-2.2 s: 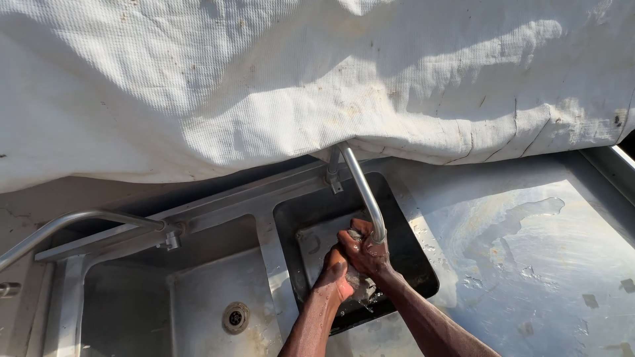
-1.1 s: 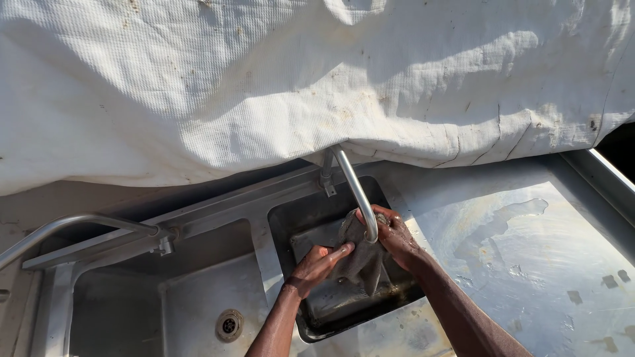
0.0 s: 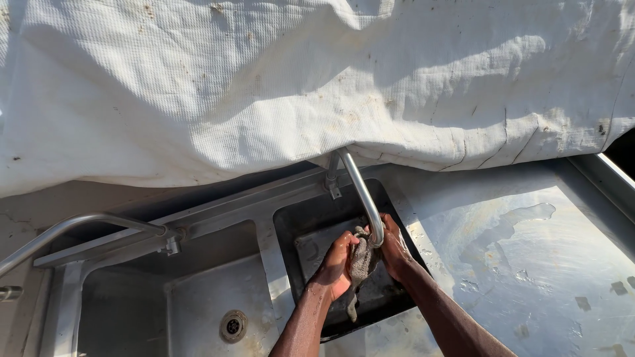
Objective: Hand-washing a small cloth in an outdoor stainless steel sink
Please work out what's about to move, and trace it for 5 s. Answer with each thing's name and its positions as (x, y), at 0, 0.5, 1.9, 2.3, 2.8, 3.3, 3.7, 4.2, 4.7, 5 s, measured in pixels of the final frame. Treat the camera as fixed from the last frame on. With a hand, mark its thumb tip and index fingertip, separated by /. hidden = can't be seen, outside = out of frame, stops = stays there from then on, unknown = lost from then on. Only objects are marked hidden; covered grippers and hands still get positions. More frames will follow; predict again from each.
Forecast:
small grey-brown cloth: (360, 262) (360, 268) (356, 265) (356, 267) (364, 267) (365, 268) (360, 278) (363, 268) (356, 262) (366, 270)
left hand: (359, 240)/(365, 243) (353, 228)/(355, 242) (350, 230)/(364, 236) (352, 243)/(346, 233) (362, 243)/(360, 251) (364, 238)/(368, 237) (355, 249)/(363, 244) (360, 245)/(367, 245) (359, 246)/(354, 240) (371, 254)/(347, 264)
right hand: (367, 229)/(369, 223) (350, 241)/(362, 242) (367, 231)/(359, 213) (355, 244)/(359, 236) (361, 233)/(364, 238) (368, 221)/(373, 229) (356, 230)/(370, 244) (355, 232)/(361, 231) (354, 255)/(355, 250) (357, 230)/(373, 244)

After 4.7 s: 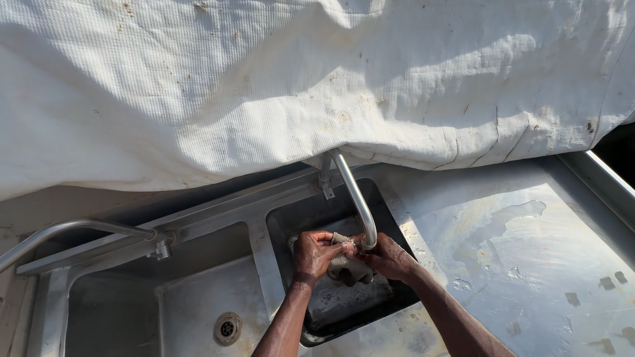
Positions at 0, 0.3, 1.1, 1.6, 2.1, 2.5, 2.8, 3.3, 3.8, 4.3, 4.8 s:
small grey-brown cloth: (348, 262) (358, 270) (354, 272) (358, 277) (352, 251) (335, 250) (341, 246) (351, 253) (348, 260) (350, 278) (356, 270)
left hand: (351, 245)/(347, 240) (363, 255)/(339, 265) (341, 241)/(353, 242) (356, 246)/(372, 251) (338, 247)/(340, 242) (322, 239)/(323, 226) (331, 249)/(328, 226) (343, 222)/(353, 230) (336, 234)/(339, 227) (346, 251)/(357, 251) (355, 248)/(356, 239)
right hand: (346, 256)/(348, 250) (349, 230)/(365, 244) (345, 218)/(362, 235) (353, 229)/(372, 236) (342, 272)/(347, 236) (328, 268)/(331, 259) (350, 252)/(365, 261) (361, 231)/(356, 242) (336, 249)/(350, 266) (347, 236)/(364, 246) (361, 256)/(356, 259)

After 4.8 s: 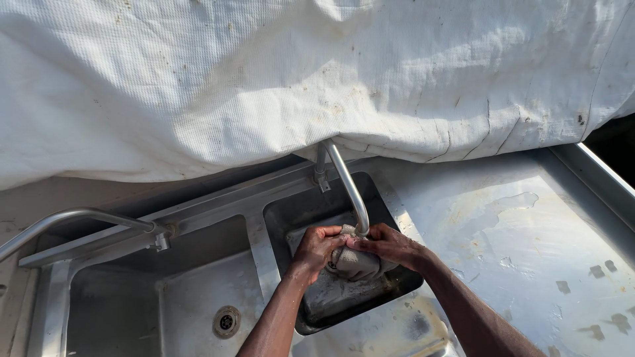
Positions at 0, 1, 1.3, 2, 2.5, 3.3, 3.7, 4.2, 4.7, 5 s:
small grey-brown cloth: (353, 259) (347, 257) (345, 257) (348, 244) (362, 250) (348, 267) (351, 254) (360, 251) (354, 256) (335, 257)
left hand: (352, 237)/(353, 229) (347, 220)/(353, 234) (343, 219)/(349, 227) (344, 263)/(340, 229) (339, 236)/(335, 248) (354, 233)/(361, 243) (345, 259)/(343, 259) (348, 258)/(344, 254) (347, 238)/(353, 239) (342, 244)/(323, 243)
right hand: (357, 245)/(353, 249) (347, 226)/(358, 248) (332, 243)/(339, 257) (361, 239)/(362, 245) (370, 222)/(366, 230) (348, 220)/(366, 233) (345, 250)/(357, 243) (366, 225)/(370, 222) (337, 208)/(359, 217) (316, 193)/(333, 182)

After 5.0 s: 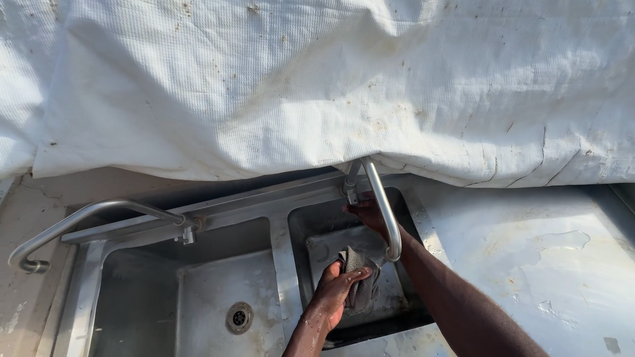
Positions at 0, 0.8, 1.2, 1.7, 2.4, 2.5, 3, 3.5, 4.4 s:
small grey-brown cloth: (359, 278) (354, 272) (357, 259) (370, 266) (386, 265) (387, 277) (358, 274) (370, 274) (374, 265)
left hand: (369, 268)/(347, 260) (352, 253)/(352, 265) (320, 236)/(329, 245) (370, 273)/(383, 256) (370, 284)/(370, 274) (378, 293)/(379, 265) (374, 306)/(374, 277) (358, 274)/(352, 239) (324, 281)/(373, 270)
right hand: (344, 206)/(361, 196) (355, 244)/(347, 245) (393, 278)/(399, 262) (367, 257)/(363, 262) (413, 282)/(407, 228) (386, 300)/(372, 238) (361, 284)/(358, 266) (391, 299)/(381, 271) (370, 297)/(368, 297)

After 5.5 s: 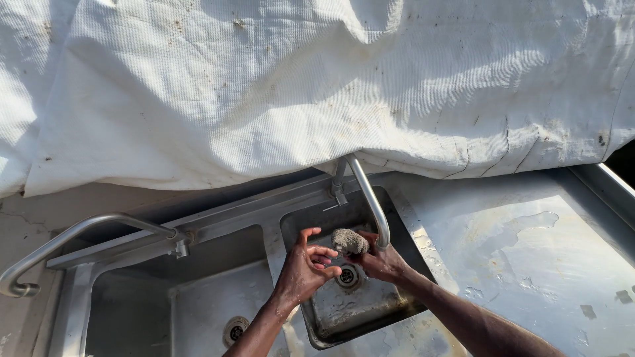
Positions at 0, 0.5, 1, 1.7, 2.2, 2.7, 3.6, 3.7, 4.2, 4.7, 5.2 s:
small grey-brown cloth: (350, 243) (343, 290) (341, 272) (348, 263) (348, 288) (343, 276) (356, 263) (365, 282) (350, 277) (339, 277) (343, 272)
left hand: (340, 269)/(322, 232) (340, 258)/(332, 274) (335, 275)/(332, 259) (332, 280)/(335, 227) (338, 266)/(334, 278) (338, 274)/(337, 271) (334, 290)/(363, 258) (353, 288)/(377, 278) (341, 268)/(339, 275) (342, 297)/(334, 272) (332, 274)/(340, 236)
right hand: (345, 257)/(341, 247) (348, 320)/(321, 322) (349, 287)/(352, 266) (351, 280)/(365, 279) (348, 315)/(327, 320) (346, 285)/(354, 279) (353, 289)/(363, 278) (366, 309)/(382, 308) (352, 294)/(364, 284) (351, 284)/(351, 276) (358, 282)/(352, 272)

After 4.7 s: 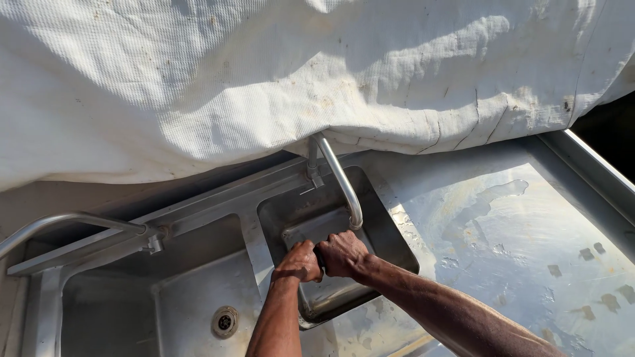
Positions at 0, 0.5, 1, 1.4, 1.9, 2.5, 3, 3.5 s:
small grey-brown cloth: (319, 259) (322, 253) (326, 299) (325, 256) (333, 260) (322, 251) (325, 270) (325, 249)
left hand: (323, 278)/(314, 254) (311, 257)/(317, 218) (323, 262)/(313, 283) (324, 253)/(319, 245) (326, 280)/(327, 268) (311, 267)/(317, 216) (312, 260)/(312, 264) (312, 251)/(314, 253)
right hand: (331, 265)/(331, 257) (337, 262)/(331, 253) (338, 327)/(313, 342) (321, 253)/(332, 266) (333, 260)/(338, 250) (344, 258)/(343, 257) (323, 298)/(318, 298) (332, 257)/(330, 245)

